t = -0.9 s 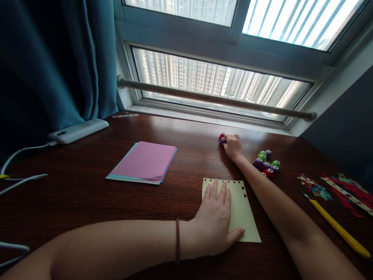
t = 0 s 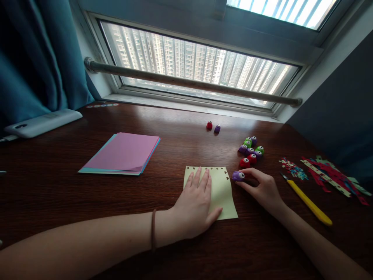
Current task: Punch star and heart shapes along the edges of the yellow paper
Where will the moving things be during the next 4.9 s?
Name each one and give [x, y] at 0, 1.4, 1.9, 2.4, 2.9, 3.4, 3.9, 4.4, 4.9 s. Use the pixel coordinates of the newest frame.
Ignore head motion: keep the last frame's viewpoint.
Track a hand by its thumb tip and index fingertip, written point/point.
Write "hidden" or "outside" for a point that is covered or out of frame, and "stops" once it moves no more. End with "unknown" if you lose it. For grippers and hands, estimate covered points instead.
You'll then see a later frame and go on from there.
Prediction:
purple craft punch: [238, 177] [231, 184] [228, 185] [228, 187] [229, 190] [229, 188] [226, 189] [228, 191] [230, 183]
left hand: [223, 208]/[213, 176] [223, 210]/[213, 175] [223, 211]/[213, 176] [235, 224]/[240, 181] [237, 220]/[238, 181] [236, 220]/[235, 183] [236, 225]/[235, 182] [232, 223]/[236, 180] [223, 215]/[228, 172]
right hand: [238, 182]/[239, 174] [234, 188]/[230, 179] [233, 190]/[229, 179] [239, 182]/[237, 171] [239, 163]/[234, 159] [222, 155]/[221, 151] [222, 157]/[221, 151] [227, 154]/[223, 151] [234, 188]/[229, 168]

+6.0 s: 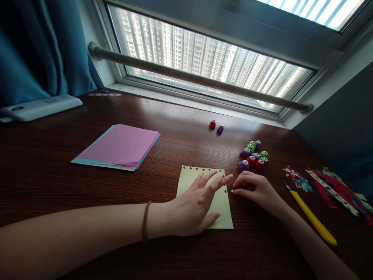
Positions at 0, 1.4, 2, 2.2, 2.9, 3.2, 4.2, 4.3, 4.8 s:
purple craft punch: [220, 130] [220, 130] [220, 130] [220, 130] [220, 130] [220, 130] [220, 130] [219, 129] [216, 138]
tiny yellow paper cutout: [232, 191] [224, 192] [225, 192] hidden hidden hidden hidden hidden hidden
left hand: [214, 215]/[228, 177] [217, 210]/[223, 197] [217, 209]/[223, 198] [216, 210]/[224, 195] [216, 212]/[224, 196] [216, 212]/[223, 196] [215, 215]/[221, 199] [215, 215]/[220, 200] [215, 217]/[221, 189]
right hand: [235, 189]/[236, 188] [241, 198]/[231, 182] [245, 204]/[232, 181] [247, 193]/[240, 172] [310, 158]/[318, 157] [320, 159]/[329, 161] [222, 132]/[225, 125] [217, 130]/[221, 125] [215, 140]/[216, 133]

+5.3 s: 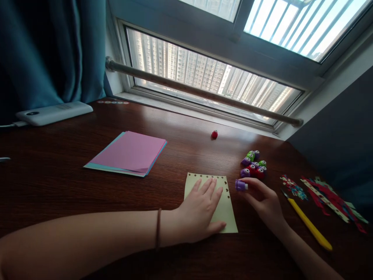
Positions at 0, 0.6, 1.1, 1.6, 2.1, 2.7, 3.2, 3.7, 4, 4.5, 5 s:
purple craft punch: [241, 186] [237, 196] [234, 203] [231, 202] [232, 202] [232, 201] hidden hidden hidden [234, 204] [234, 205]
right hand: [241, 193]/[241, 182] [237, 202]/[234, 192] [235, 207]/[232, 198] [233, 207]/[231, 194] [246, 191]/[239, 184] [246, 188]/[240, 182] [225, 171]/[223, 164] [223, 175]/[219, 169] [221, 174]/[219, 169] [230, 174]/[228, 164] [232, 212]/[229, 185]

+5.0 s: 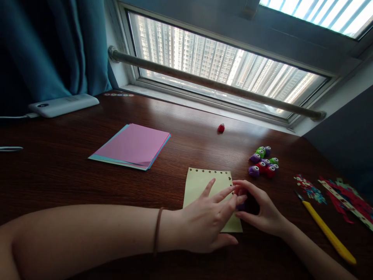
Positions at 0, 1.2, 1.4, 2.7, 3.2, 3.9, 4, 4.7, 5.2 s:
purple craft punch: [240, 205] [264, 174] [267, 171] [246, 200] [245, 200] [272, 175] [274, 177] [269, 173] [269, 173]
tiny yellow star cutout: hidden hidden hidden hidden [244, 200] [243, 192] stops
left hand: [239, 246]/[246, 198] [228, 228]/[240, 189] [228, 228]/[239, 190] [232, 227]/[246, 204] [233, 228]/[240, 210] [228, 226]/[228, 223] [229, 226]/[229, 223] [230, 218]/[221, 181] [225, 212]/[220, 183]
right hand: [237, 212]/[235, 183] [263, 179]/[265, 161] [270, 174]/[270, 158] [253, 204]/[248, 180] [254, 204]/[249, 179] [269, 176]/[271, 165] [271, 177]/[273, 166] [248, 190]/[247, 189] [246, 191]/[247, 194]

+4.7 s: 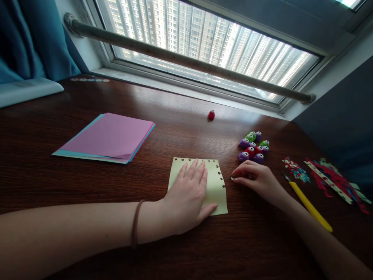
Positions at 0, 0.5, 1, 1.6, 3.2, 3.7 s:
left hand: [218, 206]/[210, 170] [213, 200]/[208, 172] [213, 198]/[209, 173] [214, 198]/[209, 172] [216, 206]/[214, 173] [217, 206]/[214, 173]
right hand: [237, 177]/[236, 176] [235, 178]/[236, 181] [237, 178]/[236, 179] [235, 184]/[236, 185] [234, 173]/[224, 161] [228, 177]/[219, 164]

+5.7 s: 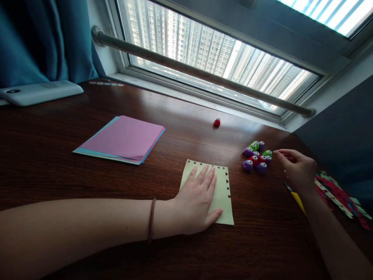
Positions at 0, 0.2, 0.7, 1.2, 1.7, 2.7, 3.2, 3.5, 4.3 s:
red craft punch: [217, 123] [217, 123] [217, 122] [239, 167] [242, 194] [234, 201] [232, 205] stops

